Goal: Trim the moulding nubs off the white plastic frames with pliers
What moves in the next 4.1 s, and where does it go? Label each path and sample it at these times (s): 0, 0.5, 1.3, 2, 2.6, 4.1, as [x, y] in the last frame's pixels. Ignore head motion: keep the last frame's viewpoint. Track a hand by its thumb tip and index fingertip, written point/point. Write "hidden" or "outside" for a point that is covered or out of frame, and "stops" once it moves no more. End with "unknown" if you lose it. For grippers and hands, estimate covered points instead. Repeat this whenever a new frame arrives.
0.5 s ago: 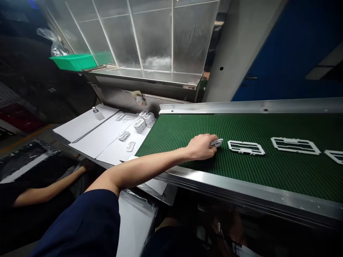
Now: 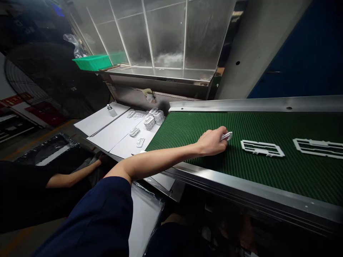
white plastic frame: [226, 136] [304, 240] outside outside outside outside
left hand: [228, 141]/[228, 139] [305, 198]/[334, 220] [241, 234]/[257, 249] outside outside outside

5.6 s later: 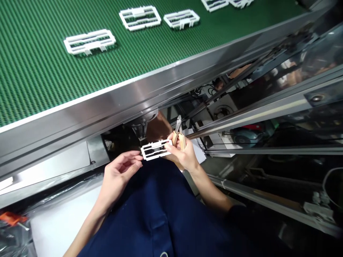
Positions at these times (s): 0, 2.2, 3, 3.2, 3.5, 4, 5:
white plastic frame: [157, 149] [150, 170] [151, 174] [151, 175] [149, 173] [147, 177] [141, 165]
cutting pliers with cream handles: [178, 132] [165, 161] [165, 163] [165, 162] [167, 160] [160, 167] [165, 151]
left hand: [141, 164]/[139, 154] [147, 164]/[146, 171] [144, 165]/[145, 172] [145, 165]/[146, 172] [146, 163]/[145, 171] [149, 157]/[145, 163] [133, 143]/[154, 152]
right hand: [166, 146]/[169, 141] [172, 166]/[167, 161] [179, 158]/[171, 155] [179, 155]/[173, 156] [177, 159]/[173, 159] [153, 178]/[156, 174] [166, 155]/[166, 147]

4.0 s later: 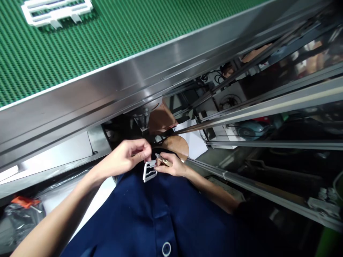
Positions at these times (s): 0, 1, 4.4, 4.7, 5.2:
white plastic frame: [150, 170] [143, 159] hidden [134, 171] [140, 145]
white plastic frame: [57, 9] [57, 9] hidden [152, 148] [155, 158]
cutting pliers with cream handles: [163, 160] [169, 144] [186, 114] [185, 117] [165, 146]
left hand: [152, 151]/[148, 157] [135, 136]/[157, 145] unknown
right hand: [156, 171]/[159, 166] [170, 149]/[170, 140] [172, 127]/[173, 126] [166, 138]/[170, 132] [157, 155]/[160, 150]

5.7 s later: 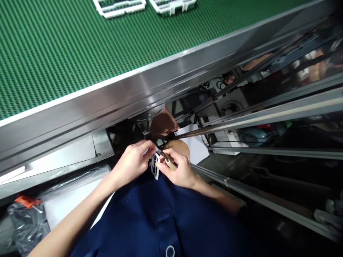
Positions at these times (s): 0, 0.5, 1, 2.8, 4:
white plastic frame: [144, 151] [145, 152] [146, 153] [131, 174] [145, 178]
white plastic frame: [155, 166] [153, 169] [154, 171] [144, 161] [149, 173]
cutting pliers with cream handles: [166, 158] [170, 153] [170, 154] [167, 147] [172, 155]
left hand: [154, 150]/[156, 153] [152, 154]/[152, 158] [152, 155]/[152, 160] [138, 142]/[156, 146] [148, 150]/[163, 155]
right hand: [159, 164]/[161, 158] [178, 155]/[173, 150] [178, 156]/[174, 151] [154, 158]/[156, 157] [177, 156]/[176, 152]

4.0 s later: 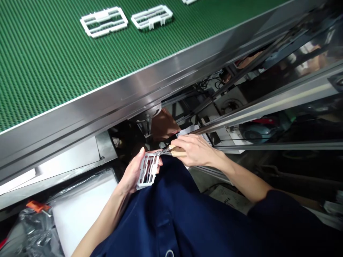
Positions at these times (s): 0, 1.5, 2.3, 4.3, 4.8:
white plastic frame: [145, 173] [143, 152] [147, 152] hidden hidden
white plastic frame: [149, 169] [145, 149] [149, 150] hidden hidden
cutting pliers with cream handles: [170, 151] [162, 142] [162, 146] hidden outside
left hand: [146, 147]/[162, 152] [139, 132]/[152, 130] [142, 132]/[152, 132] unknown
right hand: [176, 152]/[175, 149] [154, 155]/[160, 152] [156, 156]/[159, 155] outside unknown

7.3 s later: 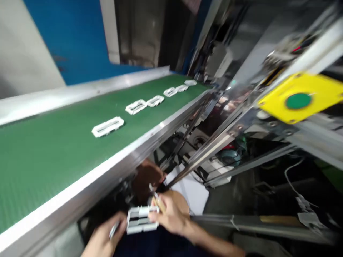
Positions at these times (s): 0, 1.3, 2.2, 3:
white plastic frame: hidden [113, 246] [127, 237] [128, 226]
white plastic frame: [143, 220] [132, 242] [139, 241] [137, 232]
cutting pliers with cream handles: [158, 199] [149, 217] [156, 224] [158, 212]
right hand: [150, 219]/[155, 209] [143, 241]/[146, 233] [164, 222]/[160, 212] [164, 211]/[166, 209]

